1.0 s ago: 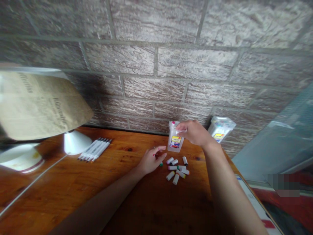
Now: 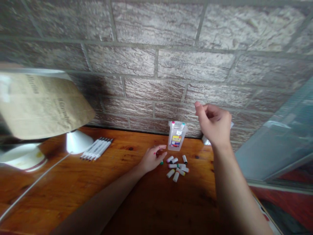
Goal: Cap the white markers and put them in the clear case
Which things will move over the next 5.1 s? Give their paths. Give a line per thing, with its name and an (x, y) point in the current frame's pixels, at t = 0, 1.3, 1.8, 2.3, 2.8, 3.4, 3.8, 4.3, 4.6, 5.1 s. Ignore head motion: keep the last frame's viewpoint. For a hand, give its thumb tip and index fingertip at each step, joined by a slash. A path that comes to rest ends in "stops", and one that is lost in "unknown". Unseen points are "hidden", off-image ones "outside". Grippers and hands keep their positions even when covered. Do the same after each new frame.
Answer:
white marker with orange tip: (104, 149) (108, 153) (111, 160) (133, 162) (135, 162) (147, 165) (151, 165) (153, 169) (154, 169) (170, 147)
left hand: (166, 153)/(167, 148) (135, 140)/(124, 134) (142, 141)/(133, 135) (137, 132)/(142, 129) (132, 131)/(140, 130) (144, 136)/(153, 138) (140, 133)/(153, 140) (143, 136)/(156, 144) (143, 137)/(157, 144) (158, 146)/(161, 159)
right hand: (196, 104)/(197, 119) (180, 152)/(181, 160) (181, 149)/(182, 159) (180, 150)/(183, 161) (179, 152)/(181, 163) (175, 154)/(175, 163) (164, 164)/(165, 167) (152, 169)/(152, 169) (152, 169)/(152, 170) (172, 153)/(170, 149)

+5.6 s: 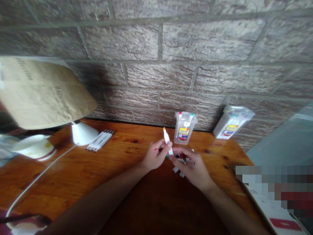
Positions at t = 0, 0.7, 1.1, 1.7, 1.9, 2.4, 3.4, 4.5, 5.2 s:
white marker with orange tip: (168, 143) (168, 145) (169, 148) (171, 148) (171, 148) (170, 153) (188, 140) (194, 142) (204, 138)
white marker cap with orange end: (182, 174) (182, 174) (182, 174) (182, 174) (182, 174) (182, 174) (182, 174) (184, 177) (178, 148)
left hand: (171, 144)/(168, 152) (170, 145)/(169, 157) (169, 145)/(169, 157) (173, 147)/(169, 156) (172, 145)/(170, 156) (169, 144)/(175, 151) (188, 173)/(190, 165) (184, 186)/(191, 177) (179, 151)/(180, 147)
right hand: (171, 157)/(169, 152) (169, 160)/(168, 156) (170, 160)/(167, 158) (172, 159)/(167, 156) (172, 159)/(168, 156) (172, 158)/(166, 159) (189, 141)/(182, 143) (193, 147)/(186, 145) (196, 140)/(194, 139)

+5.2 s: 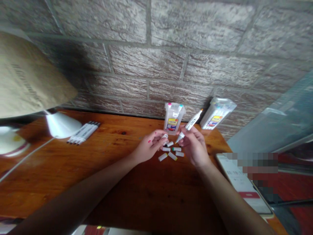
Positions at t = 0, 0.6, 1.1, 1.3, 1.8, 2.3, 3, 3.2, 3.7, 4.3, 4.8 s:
white marker with orange tip: (189, 126) (184, 136) (201, 129) (195, 131) (184, 136) (201, 128) (185, 136) (197, 129) (187, 133) (191, 131) (184, 135)
white marker cap with orange end: (165, 136) (163, 136) (163, 136) (162, 135) stops
right hand: (182, 127)/(180, 127) (173, 135)/(170, 135) (186, 128)/(184, 125) (180, 131)/(178, 129) (171, 136)/(170, 137) (184, 127)/(184, 126) (172, 136)/(171, 133) (181, 129)/(182, 127) (172, 136)/(172, 135) (176, 132)/(177, 130) (171, 136)/(170, 134)

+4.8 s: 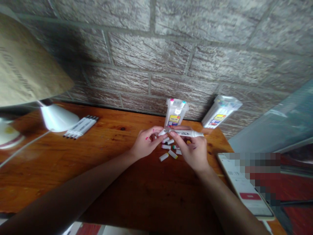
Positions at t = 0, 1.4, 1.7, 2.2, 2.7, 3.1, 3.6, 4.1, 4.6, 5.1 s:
white marker with orange tip: (186, 133) (191, 132) (185, 135) (196, 129) (195, 127) (192, 125) (189, 128) (184, 131) (183, 134) (182, 131)
left hand: (166, 136)/(165, 132) (167, 140)/(164, 139) (165, 137)/(163, 139) (167, 139)/(164, 139) (159, 130)/(159, 140) (165, 137)/(166, 133) (166, 139)/(167, 134) (165, 138)/(167, 132) (168, 141)/(171, 132) (168, 141)/(167, 134)
right hand: (173, 134)/(172, 132) (176, 132)/(177, 136) (171, 136)/(171, 135) (182, 127)/(181, 132) (189, 121)/(185, 130) (185, 123)/(184, 132) (179, 125)/(177, 135) (174, 127)/(175, 140) (175, 127)/(174, 135) (168, 134)/(169, 138)

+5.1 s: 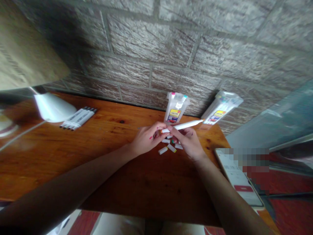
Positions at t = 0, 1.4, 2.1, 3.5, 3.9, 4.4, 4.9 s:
white marker with orange tip: (182, 127) (190, 119) (170, 129) (163, 132) (161, 134) (161, 131) (165, 131)
white marker cap with orange end: (179, 146) (179, 146) hidden (180, 128) (179, 127) (175, 126) (175, 129)
left hand: (168, 136)/(167, 129) (163, 129)/(165, 127) (163, 131)/(167, 132) (170, 134)/(168, 138) (167, 135)/(168, 133) (168, 134)/(169, 130) (167, 134)/(170, 127)
right hand: (169, 129)/(169, 133) (192, 115)/(182, 118) (172, 125)/(167, 138) (181, 133)/(177, 132) (181, 127)/(176, 126) (178, 130)/(173, 124) (172, 134)/(167, 130)

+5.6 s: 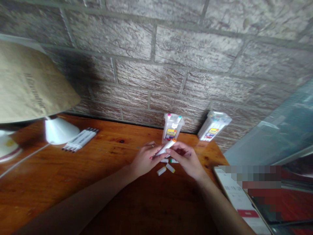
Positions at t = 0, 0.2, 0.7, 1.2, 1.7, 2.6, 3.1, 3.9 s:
white marker with orange tip: (163, 149) (167, 152) (172, 145) (172, 148) (176, 151) (185, 159) (183, 159) (176, 139)
white marker cap with orange end: hidden hidden hidden (158, 155) (161, 160) (170, 169) (172, 169) (162, 143)
white marker cap with orange end: (172, 142) (176, 147) (181, 136) (186, 141) (189, 143) (199, 149) (195, 148) (190, 134)
left hand: (166, 154)/(168, 149) (167, 158)/(167, 157) (167, 157)/(167, 158) (165, 154)/(164, 154) (170, 164)/(161, 164) (165, 154)/(161, 162) (166, 156)/(162, 164) (162, 148)/(160, 146)
right hand: (167, 152)/(167, 150) (164, 156)/(164, 150) (168, 152)/(165, 144) (196, 137)/(171, 139) (197, 137)/(183, 149) (207, 142)/(196, 163) (201, 138)/(192, 158) (198, 131)/(181, 135)

